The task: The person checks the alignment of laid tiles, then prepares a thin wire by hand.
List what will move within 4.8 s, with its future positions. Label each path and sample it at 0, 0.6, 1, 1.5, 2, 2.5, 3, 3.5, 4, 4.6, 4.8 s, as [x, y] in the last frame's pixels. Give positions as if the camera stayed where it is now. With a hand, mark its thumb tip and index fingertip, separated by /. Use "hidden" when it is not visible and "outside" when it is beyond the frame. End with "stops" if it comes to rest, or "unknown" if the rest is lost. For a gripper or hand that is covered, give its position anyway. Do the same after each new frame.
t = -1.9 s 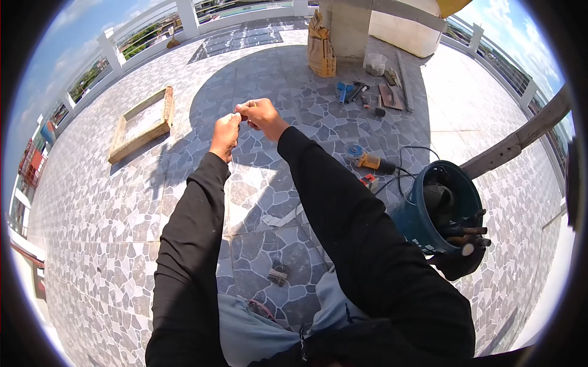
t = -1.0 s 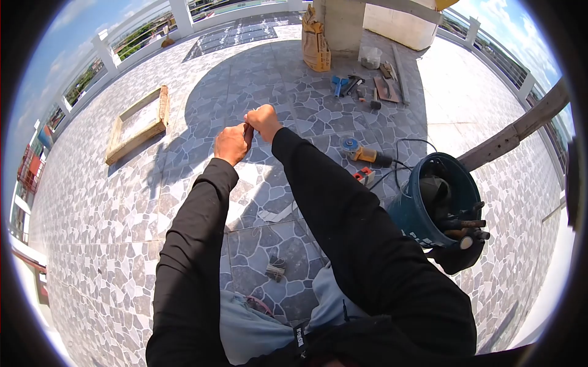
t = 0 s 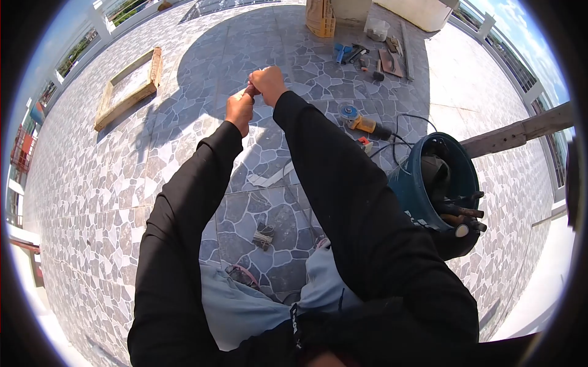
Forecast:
flat spool wound with thin white line: [263, 237] [263, 237] [263, 237] [265, 234] [216, 177] [230, 144] [226, 127] [220, 130] [156, 141] [214, 112] [219, 116]
left hand: [253, 83]/[262, 91] [257, 100]/[263, 106] [237, 193]/[236, 188] [263, 241]/[253, 229] [214, 180]/[215, 182] [226, 149]/[236, 145] [224, 120]/[236, 118] [227, 118]/[229, 123] [169, 131]/[165, 137] [226, 93]/[221, 108] [230, 111]/[228, 118]
right hand: [254, 79]/[254, 79] [263, 90]/[261, 92] [328, 98]/[330, 99] [342, 114]/[344, 116] [363, 112]/[365, 114] [267, 93]/[260, 92] [242, 116]/[252, 122] [274, 55]/[270, 63] [331, 93]/[331, 98] [230, 88]/[231, 98] [250, 87]/[256, 96]

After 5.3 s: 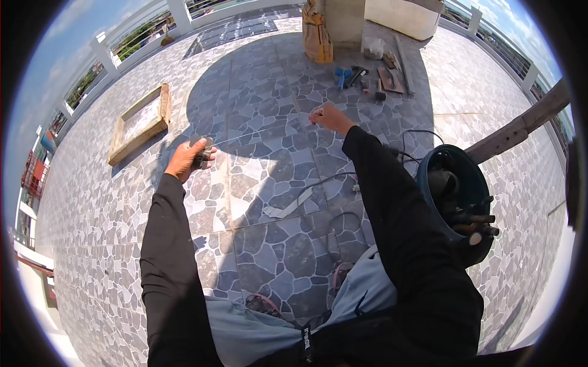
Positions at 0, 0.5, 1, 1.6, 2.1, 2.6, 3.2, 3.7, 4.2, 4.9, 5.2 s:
flat spool wound with thin white line: [202, 153] [191, 174] [180, 201] [190, 209] [189, 208] [187, 203] [189, 207] [187, 203] [185, 202] [183, 215] [176, 216]
left hand: [204, 138]/[209, 142] [193, 159]/[199, 163] [182, 189]/[188, 195] [199, 198]/[197, 209] [195, 199]/[194, 208] [193, 198]/[190, 205] [195, 200]/[193, 206] [194, 200]/[192, 206] [192, 198]/[190, 204] [190, 199]/[195, 206] [183, 195]/[192, 216]
right hand: [307, 118]/[314, 124] [337, 127]/[341, 130] [361, 123]/[365, 127] [358, 121]/[364, 126] [356, 125]/[362, 125] [354, 129]/[362, 129] [358, 129]/[361, 129] [356, 131]/[362, 130] [357, 129]/[361, 129] [356, 129]/[362, 129] [375, 114]/[379, 117]

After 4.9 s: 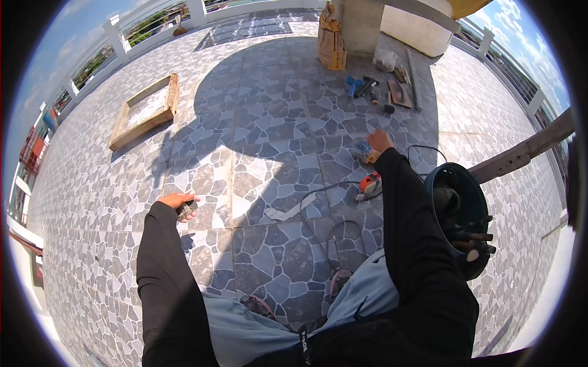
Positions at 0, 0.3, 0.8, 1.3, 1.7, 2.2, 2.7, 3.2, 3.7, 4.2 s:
flat spool wound with thin white line: [185, 209] [178, 209] [166, 200] [189, 189] [243, 150] [246, 143] [238, 146] [224, 170] [221, 140] [227, 122]
left hand: [193, 193]/[198, 201] [189, 189]/[194, 211] [169, 180]/[174, 187] [196, 171]/[196, 180] [247, 128]/[250, 138] [241, 121]/[252, 130] [236, 119]/[246, 128] [239, 157]/[237, 161] [218, 123]/[228, 125] [227, 103]/[232, 104]
right hand: [365, 139]/[371, 140] [385, 127]/[389, 130] [377, 136]/[381, 142] [374, 116]/[376, 117] [255, 140]/[251, 151] [255, 140]/[259, 136] [253, 131]/[254, 135] [302, 108]/[303, 114] [320, 129]/[323, 127] [237, 130]/[241, 143]

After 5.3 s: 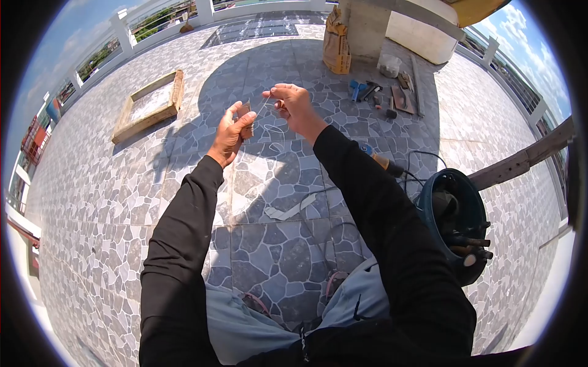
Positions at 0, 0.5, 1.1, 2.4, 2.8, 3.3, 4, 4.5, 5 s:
flat spool wound with thin white line: [244, 121] [241, 112] [249, 125] [238, 102] [226, 105] [222, 118] [238, 111] [217, 111] [234, 114]
left hand: [250, 114]/[247, 105] [257, 116]/[234, 99] [254, 121]/[243, 102] [238, 99]/[230, 97] [224, 98]/[225, 98] [215, 109]/[221, 109] [223, 93]/[249, 97] [199, 103]/[228, 95] [218, 89]/[251, 101]
right hand: [275, 89]/[274, 90] [274, 105]/[270, 107] [262, 105]/[261, 107] [246, 112]/[246, 118] [258, 108]/[260, 123] [294, 92]/[305, 102] [292, 108]/[297, 118] [291, 106]/[304, 115] [297, 99]/[309, 110]

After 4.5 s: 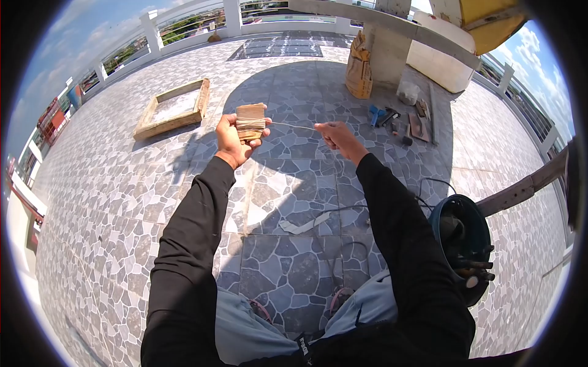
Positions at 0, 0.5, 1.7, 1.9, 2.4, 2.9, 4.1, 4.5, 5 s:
flat spool wound with thin white line: [251, 122] [267, 127] [290, 135] [296, 140] [279, 139] [262, 138] [261, 126] [250, 116] [230, 115]
left hand: [235, 113]/[261, 109] [256, 102]/[284, 117] [297, 142]/[293, 128] [305, 156]/[298, 136] [252, 108]/[278, 117] [246, 107]/[283, 126] [249, 103]/[271, 110] [233, 96]/[261, 104] [214, 95]/[241, 102]
right hand: [317, 126]/[329, 135] [323, 120]/[333, 131] [303, 126]/[300, 131] [290, 142]/[286, 138] [306, 117]/[300, 117] [292, 116]/[292, 115] [299, 112]/[299, 118] [293, 123]/[294, 125] [323, 112]/[322, 115]

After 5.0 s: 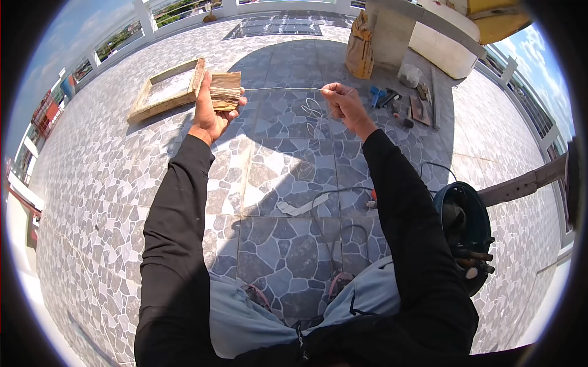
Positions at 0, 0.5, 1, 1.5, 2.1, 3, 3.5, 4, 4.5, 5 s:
flat spool wound with thin white line: [224, 92] [245, 95] [225, 108] [232, 113] [238, 106] [269, 104] [269, 102] [284, 114] [294, 113] [280, 100]
left hand: [208, 71]/[237, 79] [227, 71]/[265, 83] [225, 94]/[228, 98] [227, 95]/[240, 96] [239, 95]/[244, 91] [283, 112]/[278, 90] [277, 101]/[268, 89] [287, 117]/[281, 95] [299, 118]/[289, 99] [284, 103]/[271, 90]
right hand: [325, 90]/[324, 93] [334, 102]/[332, 103] [344, 100]/[343, 101] [346, 104]/[346, 105] [338, 106]/[341, 109] [310, 84]/[309, 83] [320, 89]/[318, 87] [294, 97]/[291, 95] [304, 111]/[296, 114] [292, 113]/[284, 123]

